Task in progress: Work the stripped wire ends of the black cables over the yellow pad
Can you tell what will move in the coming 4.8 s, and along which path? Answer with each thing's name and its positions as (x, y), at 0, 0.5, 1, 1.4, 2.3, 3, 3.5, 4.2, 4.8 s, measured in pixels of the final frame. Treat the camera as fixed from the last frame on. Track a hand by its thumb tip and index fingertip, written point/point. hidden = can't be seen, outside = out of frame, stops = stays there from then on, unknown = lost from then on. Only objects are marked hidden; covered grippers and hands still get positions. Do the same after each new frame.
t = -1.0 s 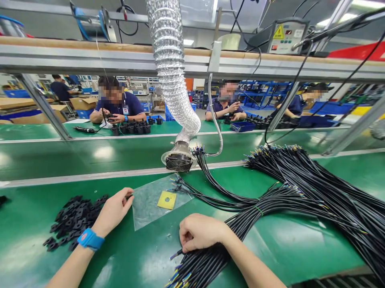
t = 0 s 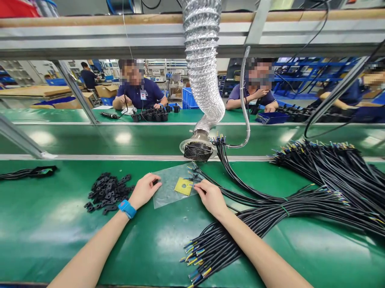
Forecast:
small black plastic clip: (156, 182) (157, 181) (156, 182) (156, 183) (181, 171) (188, 180) (189, 177) (192, 185) (194, 189)
left hand: (161, 182)/(161, 181) (162, 182)/(162, 181) (161, 182)/(162, 181) (162, 182)/(162, 181) (182, 171)/(182, 168) (189, 180)/(192, 176) (190, 180)/(189, 174) (192, 187)/(194, 183) (194, 189)/(196, 179)
right hand: (196, 186)/(192, 189) (192, 188)/(189, 189) (197, 188)/(194, 189) (196, 187)/(194, 191) (203, 181)/(197, 185) (198, 185)/(195, 191) stops

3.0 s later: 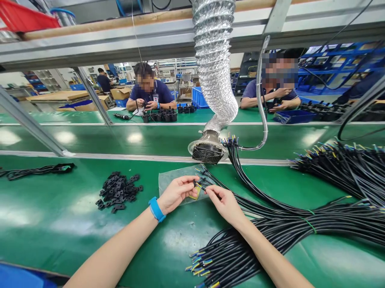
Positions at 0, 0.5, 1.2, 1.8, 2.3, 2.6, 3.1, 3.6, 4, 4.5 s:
black cable with stripped ends: (256, 217) (258, 216) (262, 220) (260, 218) (259, 220) (259, 218) (261, 217) (261, 218) (262, 219) (264, 211)
small black plastic clip: (196, 183) (197, 180) (200, 189) (203, 193) (203, 194) (203, 195) (204, 194) (204, 195) (204, 194) (202, 182)
left hand: (197, 183)/(200, 179) (198, 184)/(197, 177) (200, 191)/(203, 187) (202, 193)/(205, 182) (200, 196)/(202, 177) (200, 197)/(205, 180) (207, 199)/(206, 191) (207, 199)/(206, 194) (204, 196)/(205, 188) (198, 187)/(198, 183)
right hand: (207, 189)/(203, 195) (207, 189)/(204, 194) (206, 191)/(202, 195) (206, 190)/(204, 200) (206, 193)/(205, 202) (205, 193)/(206, 204) (205, 197)/(204, 202) (206, 194)/(207, 206) (206, 194)/(206, 200) (221, 177)/(220, 173)

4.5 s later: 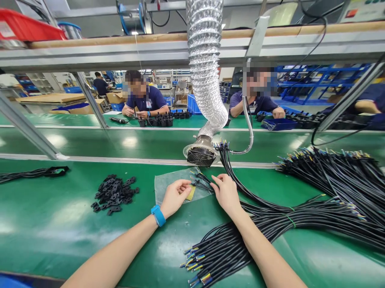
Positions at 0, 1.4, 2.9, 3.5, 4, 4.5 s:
small black plastic clip: hidden hidden (187, 186) (191, 190) (195, 196) (195, 191)
left hand: (191, 188)/(192, 185) (155, 176)/(158, 177) (188, 186)/(191, 181) (192, 192)/(193, 183) (192, 196)/(196, 184) (192, 191)/(191, 176)
right hand: (213, 178)/(211, 175) (201, 190)/(199, 193) (201, 190)/(198, 192) (199, 192)/(196, 192) (197, 194)/(195, 201) (197, 191)/(194, 192)

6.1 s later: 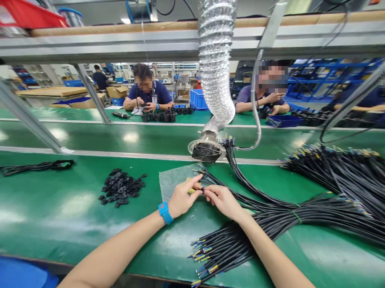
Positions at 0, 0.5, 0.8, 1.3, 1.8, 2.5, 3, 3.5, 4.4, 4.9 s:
black cable with stripped ends: hidden hidden (268, 222) (257, 212) stops
small black plastic clip: hidden hidden hidden hidden (177, 170) (192, 179) (191, 180) (190, 181) (199, 188) (203, 194)
left hand: (201, 191)/(204, 175) (145, 175)/(144, 174) (146, 173)/(147, 174) (155, 171)/(155, 172) (179, 172)/(181, 170) (193, 179)/(195, 177) (193, 180)/(195, 177) (193, 181)/(195, 178) (200, 191)/(202, 187) (203, 194)/(207, 192)
right hand: (204, 190)/(205, 201) (213, 182)/(212, 180) (210, 234)/(212, 227) (207, 191)/(204, 195) (205, 191)/(203, 194) (208, 187)/(204, 189) (208, 187)/(204, 190) (209, 186)/(205, 188) (207, 189)/(204, 197) (204, 191)/(204, 201)

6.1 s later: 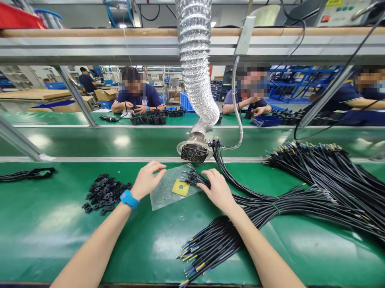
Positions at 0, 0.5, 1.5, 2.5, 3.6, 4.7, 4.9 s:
black cable with stripped ends: hidden (250, 213) (240, 209) (239, 204) (240, 207) (238, 206) (237, 206)
small black plastic clip: hidden hidden (166, 174) (178, 180) (184, 186) (189, 185) (189, 188)
left hand: (164, 168)/(165, 168) (129, 189)/(130, 184) (166, 172)/(170, 172) (180, 180)/(182, 177) (184, 187)/(189, 183) (188, 187)/(189, 182) (189, 191)/(189, 188)
right hand: (199, 183)/(200, 175) (202, 240)/(201, 235) (195, 192)/(193, 196) (195, 187)/(191, 190) (193, 189)/(190, 190) stops

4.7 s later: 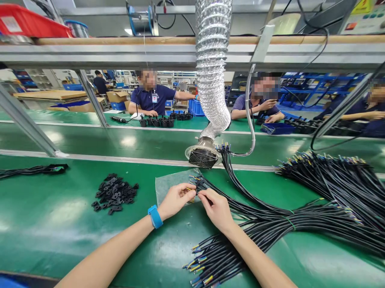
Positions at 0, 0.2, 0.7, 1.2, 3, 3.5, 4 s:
black cable with stripped ends: hidden hidden hidden hidden (260, 228) (253, 221) (251, 216)
left hand: (196, 193)/(197, 188) (198, 198)/(197, 195) (193, 194)/(193, 177) (135, 185)/(139, 183) (152, 175)/(151, 175) (171, 176)/(169, 180) (171, 176)/(171, 177)
right hand: (201, 193)/(197, 197) (200, 195)/(197, 200) (204, 189)/(201, 189) (211, 191)/(214, 190) (199, 232)/(205, 232) (208, 195)/(203, 195) (200, 192)/(198, 195)

